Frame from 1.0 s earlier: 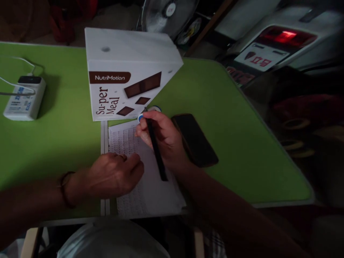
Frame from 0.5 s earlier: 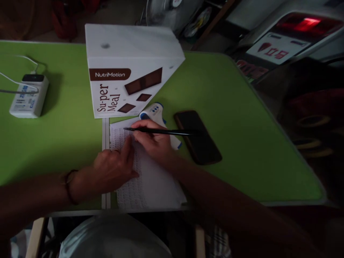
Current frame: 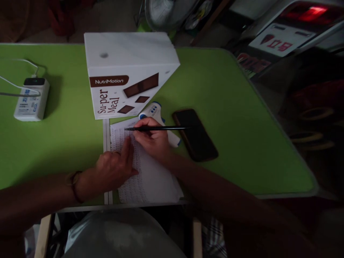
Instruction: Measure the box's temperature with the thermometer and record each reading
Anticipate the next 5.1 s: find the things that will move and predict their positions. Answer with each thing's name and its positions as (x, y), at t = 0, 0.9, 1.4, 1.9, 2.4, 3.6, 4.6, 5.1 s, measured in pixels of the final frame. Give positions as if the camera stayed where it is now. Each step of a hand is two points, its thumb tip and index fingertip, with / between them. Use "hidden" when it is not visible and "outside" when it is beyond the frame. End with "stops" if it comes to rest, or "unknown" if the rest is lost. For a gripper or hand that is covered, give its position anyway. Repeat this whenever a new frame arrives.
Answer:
black pen: (157, 128) (158, 132) (163, 137) (162, 137) (161, 135) (160, 137) stops
left hand: (134, 171)/(132, 144) (135, 177)/(131, 147) (134, 177)/(131, 148) (135, 179)/(130, 149) stops
right hand: (133, 132)/(136, 128) (132, 133)/(131, 132) (136, 137)/(139, 133) (134, 134)/(138, 136) (134, 129)/(137, 133) (133, 133)/(135, 136) stops

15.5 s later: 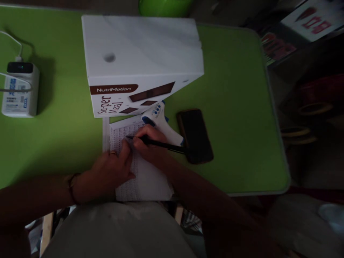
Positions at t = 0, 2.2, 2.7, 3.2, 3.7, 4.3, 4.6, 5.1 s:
black pen: (159, 143) (145, 167) stops
white NutriMotion Super Meal box: (139, 64) (126, 70) (132, 85) (130, 83) (126, 81) stops
white and blue infrared thermometer: (161, 120) (166, 113) (177, 117) (153, 112) (157, 109) (157, 111) (157, 112) (153, 113)
left hand: (132, 175)/(130, 146) (106, 108)/(86, 77) (109, 113)/(100, 93) (111, 112)/(102, 96) (113, 111)/(105, 97) stops
right hand: (135, 137)/(138, 140) (166, 126)/(173, 110) (146, 139)/(149, 136) (130, 125)/(131, 119) (131, 118)/(130, 124) (131, 120)/(129, 121) (130, 119)/(129, 122) (126, 123)/(126, 119)

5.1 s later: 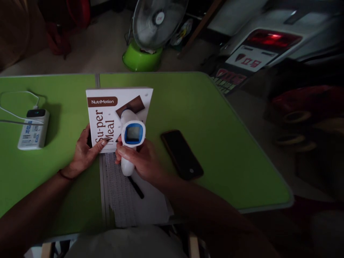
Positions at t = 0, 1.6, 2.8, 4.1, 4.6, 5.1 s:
black pen: (135, 185) (135, 185) (135, 185) (159, 160) (155, 160) (156, 154)
white NutriMotion Super Meal box: (116, 118) (115, 111) (117, 110) (121, 102) stops
white and blue infrared thermometer: (131, 141) (144, 153) (146, 138) stops
black smartphone: (182, 155) (181, 151) (165, 127) stops
left hand: (107, 140)/(101, 130) (103, 136)/(98, 124) (104, 137)/(98, 124) (132, 185)/(131, 179) (132, 188)/(128, 189) (140, 252)/(127, 250)
right hand: (114, 149)/(116, 146) (176, 163)/(195, 146) (147, 148)/(151, 141) (141, 151)/(132, 149) (133, 155)/(132, 152) (133, 153)/(135, 152)

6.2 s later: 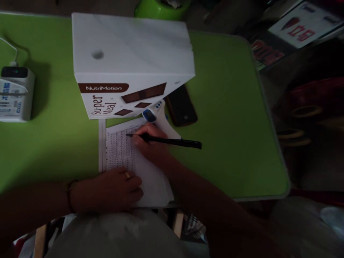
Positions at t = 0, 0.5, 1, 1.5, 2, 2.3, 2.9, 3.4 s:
left hand: (136, 206)/(133, 195) (133, 209)/(142, 193) stops

